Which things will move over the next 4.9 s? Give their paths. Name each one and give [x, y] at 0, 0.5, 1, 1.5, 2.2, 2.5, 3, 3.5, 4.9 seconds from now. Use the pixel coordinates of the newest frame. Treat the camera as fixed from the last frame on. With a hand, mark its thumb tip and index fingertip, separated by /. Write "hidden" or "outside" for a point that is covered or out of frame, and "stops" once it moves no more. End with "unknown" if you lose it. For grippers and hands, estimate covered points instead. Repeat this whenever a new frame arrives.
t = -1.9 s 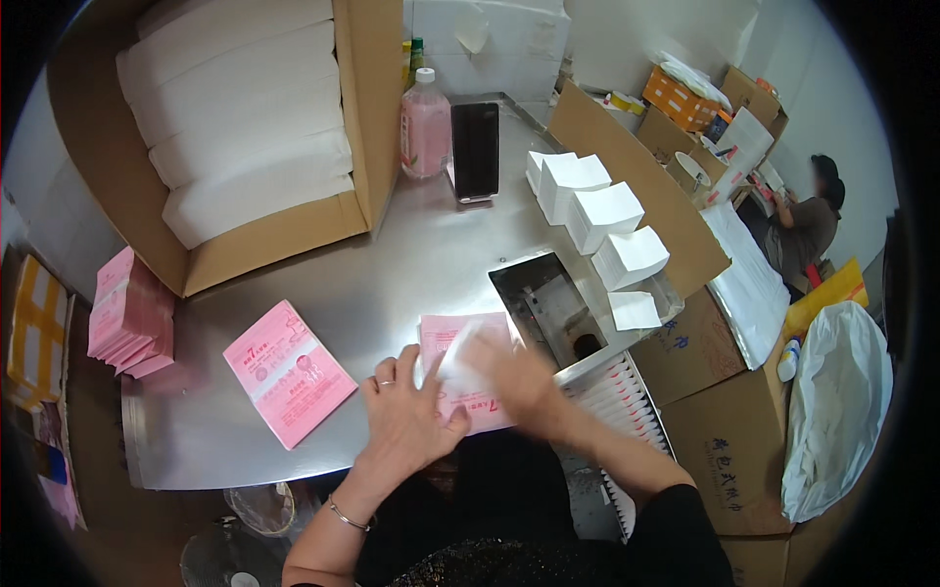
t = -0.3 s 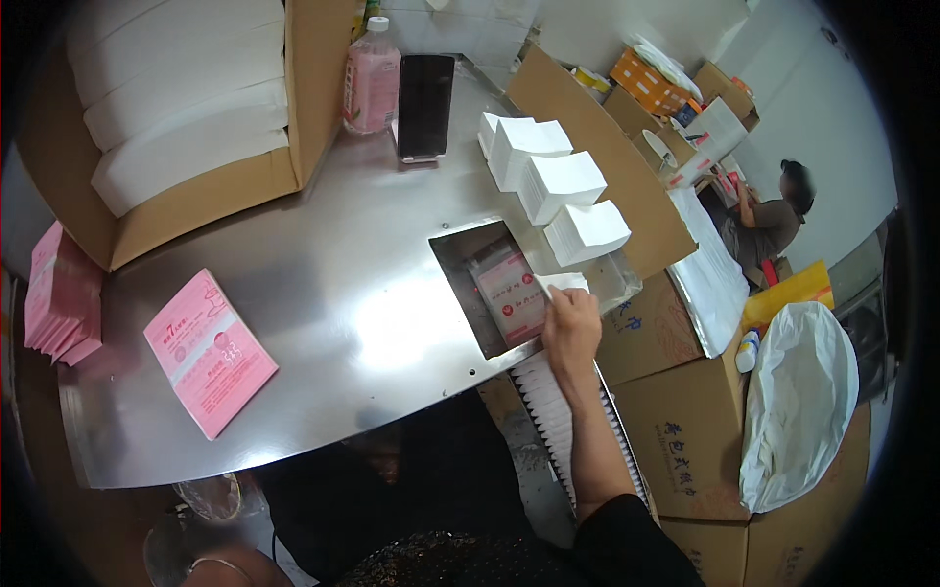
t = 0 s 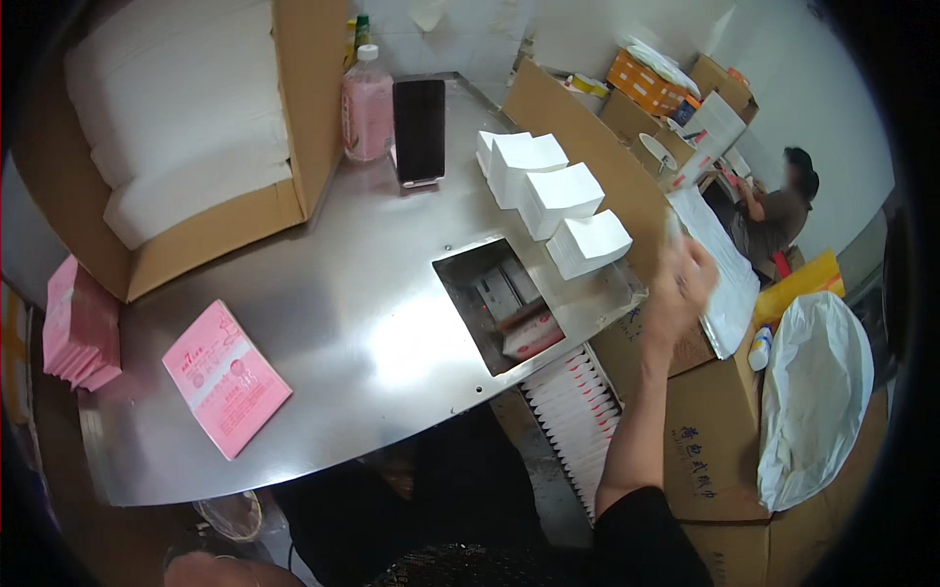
pink tissue wrapper: [226, 377] [232, 361] [331, 350] [408, 330] [412, 358] [416, 363] [478, 311] [522, 310] hidden
pink tissue wrapper: hidden hidden [230, 368] [230, 368] [230, 368] [230, 368] [230, 368] [229, 359] [421, 360]
folded white tissues: [674, 235] [589, 230] [587, 235] [532, 281] [419, 368] hidden hidden hidden hidden
folded white tissues: hidden hidden hidden hidden [578, 242] [425, 409] hidden hidden hidden
folded white tissues: hidden hidden hidden hidden hidden hidden hidden [573, 246] [430, 373]
right hand: [671, 245]/[672, 239] [580, 251]/[580, 234] [587, 252]/[586, 238] [405, 377]/[400, 353] [583, 259]/[584, 244] [437, 418]/[418, 394] [492, 311]/[497, 313] [578, 257]/[580, 252] [585, 261]/[583, 256]

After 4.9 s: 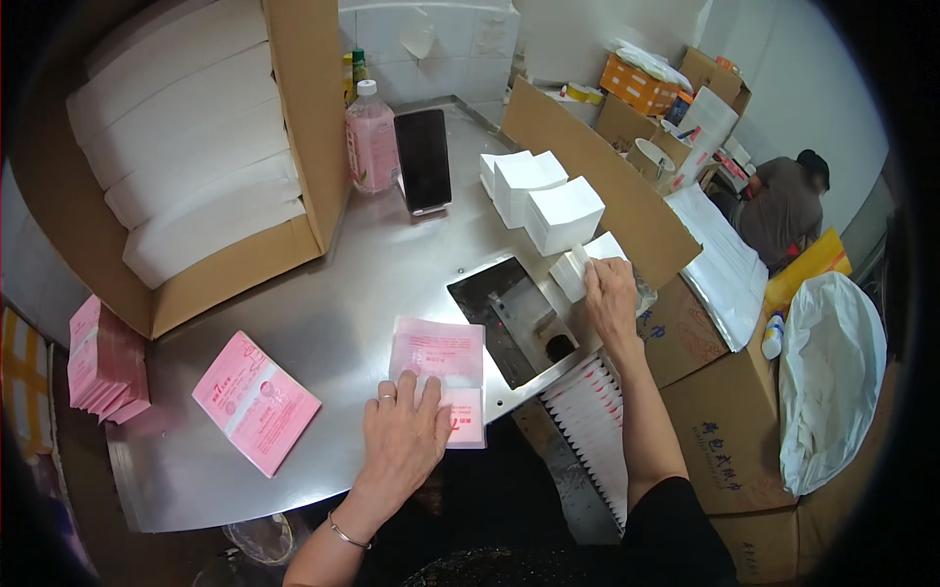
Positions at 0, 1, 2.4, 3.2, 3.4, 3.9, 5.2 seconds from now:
pink tissue wrapper: [438, 382] [497, 326] hidden hidden hidden hidden hidden
pink tissue wrapper: [257, 402] [257, 402] [421, 376] [428, 357] [487, 316] [533, 324] hidden
pink tissue wrapper: hidden hidden [260, 409] [260, 409] [260, 409] [251, 396] [438, 383]
folded white tissues: hidden hidden hidden hidden hidden [570, 269] [429, 385]
left hand: [443, 411]/[426, 386] [381, 455]/[384, 441] [429, 409]/[415, 369] [434, 431]/[428, 371] [392, 448]/[398, 411] [267, 447]/[264, 426] [460, 416]/[432, 375]
right hand: [590, 269]/[588, 264] [505, 323]/[509, 324] [581, 274]/[585, 263] [439, 366]/[431, 344] [488, 324]/[488, 319] [573, 284]/[579, 278] [583, 285]/[579, 271]

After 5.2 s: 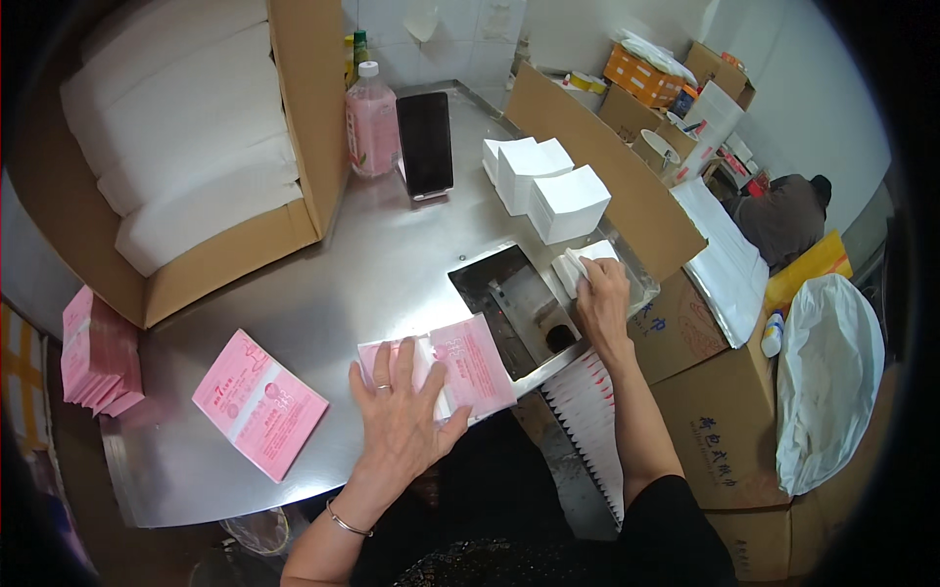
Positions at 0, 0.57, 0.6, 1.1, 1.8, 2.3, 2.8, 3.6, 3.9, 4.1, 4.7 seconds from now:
pink tissue wrapper: [438, 374] [420, 343] [416, 328] [524, 317] hidden hidden hidden hidden hidden hidden hidden
pink tissue wrapper: [260, 404] [260, 404] [260, 404] [256, 403] [435, 371] [410, 372] [415, 366] [467, 343] [524, 332] [524, 332] hidden
pink tissue wrapper: hidden hidden hidden hidden [258, 398] [258, 398] [258, 398] [258, 398] [258, 398] [254, 389] [428, 377]
folded white tissues: hidden hidden hidden hidden [429, 424] [379, 360] [389, 373] hidden hidden hidden hidden
folded white tissues: hidden hidden hidden hidden hidden hidden hidden [584, 275] [584, 275] [578, 276] [434, 386]
left hand: [460, 407]/[432, 366] [429, 414]/[407, 355] [429, 414]/[405, 356] [269, 443]/[259, 424] [426, 429]/[417, 385] [387, 400]/[372, 361] [415, 401]/[396, 372] [437, 457]/[435, 410] [282, 439]/[268, 408] [249, 432]/[244, 411] [432, 431]/[422, 387]
right hand: [585, 276]/[581, 262] [416, 372]/[411, 344] [411, 354]/[409, 331] [549, 291]/[555, 288] [443, 428]/[428, 410] [531, 293]/[542, 285] [580, 283]/[577, 273] [455, 333]/[450, 317] [541, 307]/[547, 302] [563, 293]/[574, 293] [478, 411]/[456, 393]

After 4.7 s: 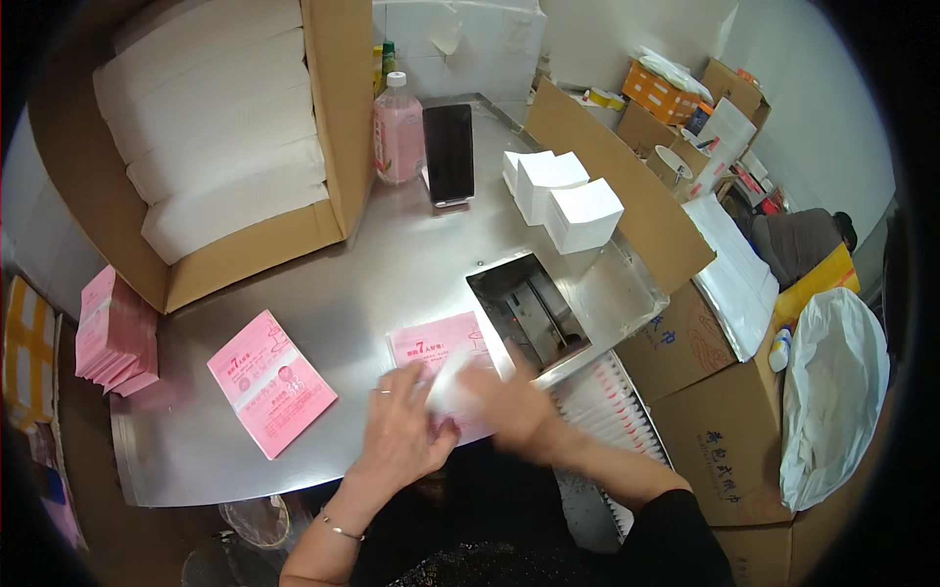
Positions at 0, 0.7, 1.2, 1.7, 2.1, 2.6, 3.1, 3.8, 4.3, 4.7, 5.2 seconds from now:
pink tissue wrapper: [445, 374] [447, 364] [444, 365] [465, 373] [460, 329] [543, 319] [543, 319] hidden hidden hidden hidden
pink tissue wrapper: [272, 383] [272, 383] [272, 383] [272, 383] [272, 383] [271, 379] [426, 366] [430, 345] [439, 368] [456, 377] [517, 318]
tall stack of white tissues: [583, 214] [581, 212] [598, 248] stops
folded white tissues: [451, 382] [442, 364] [435, 368] [470, 381] hidden hidden hidden hidden hidden hidden hidden
folded white tissues: hidden hidden hidden hidden hidden hidden [594, 245] [511, 314] [433, 372] [460, 390] hidden
folded white tissues: hidden hidden hidden hidden hidden hidden hidden hidden [589, 248] [474, 351] hidden
left hand: [445, 427]/[439, 383] [466, 404]/[447, 366] [471, 406]/[437, 373] [462, 409]/[455, 378] [451, 416]/[450, 350] [276, 424]/[268, 404] [419, 406]/[428, 386] [458, 411]/[434, 351] [460, 401]/[431, 356] [449, 415]/[436, 374] [415, 446]/[428, 419]
right hand: [492, 409]/[472, 390] [570, 235]/[581, 206] [590, 247]/[595, 247] [578, 282]/[570, 253] [458, 340]/[456, 316] [583, 263]/[588, 254] [600, 255]/[602, 255] [444, 386]/[438, 367] [591, 254]/[598, 257] [500, 384]/[490, 358] [527, 328]/[529, 331]

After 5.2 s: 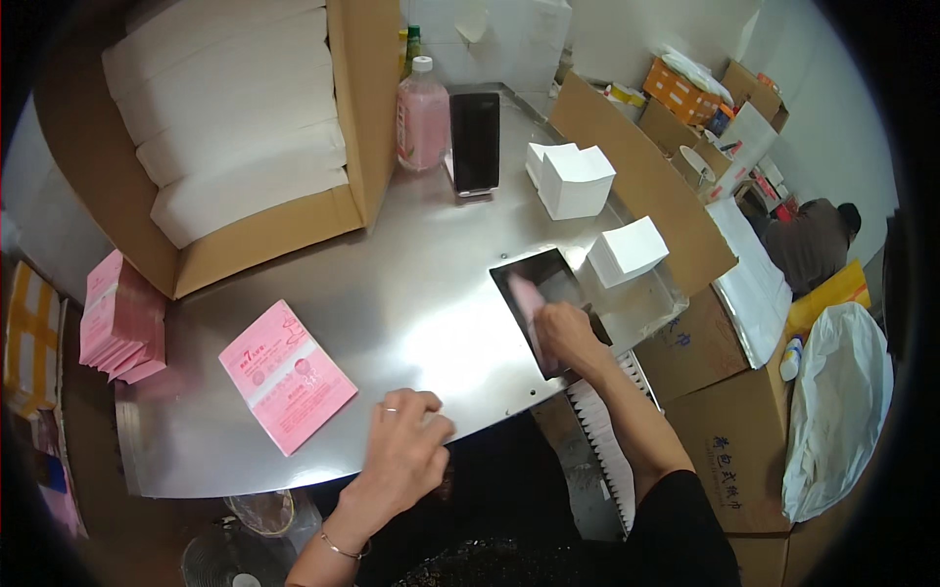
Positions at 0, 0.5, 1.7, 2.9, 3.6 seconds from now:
pink tissue wrapper: [530, 313] [562, 316] hidden hidden hidden
pink tissue wrapper: [288, 376] [288, 360] [447, 358] [552, 316] hidden
pink tissue wrapper: hidden hidden [288, 378] [288, 378] [466, 358]
folded white tissues: hidden [607, 241] [444, 364] hidden hidden
left hand: [427, 442]/[442, 415] [299, 412]/[297, 384] [460, 402]/[438, 362] [313, 433]/[313, 422] [466, 417]/[461, 374]
right hand: [540, 323]/[542, 326] [610, 252]/[614, 255] [606, 264]/[615, 256] [580, 282]/[581, 271] [486, 397]/[477, 375]

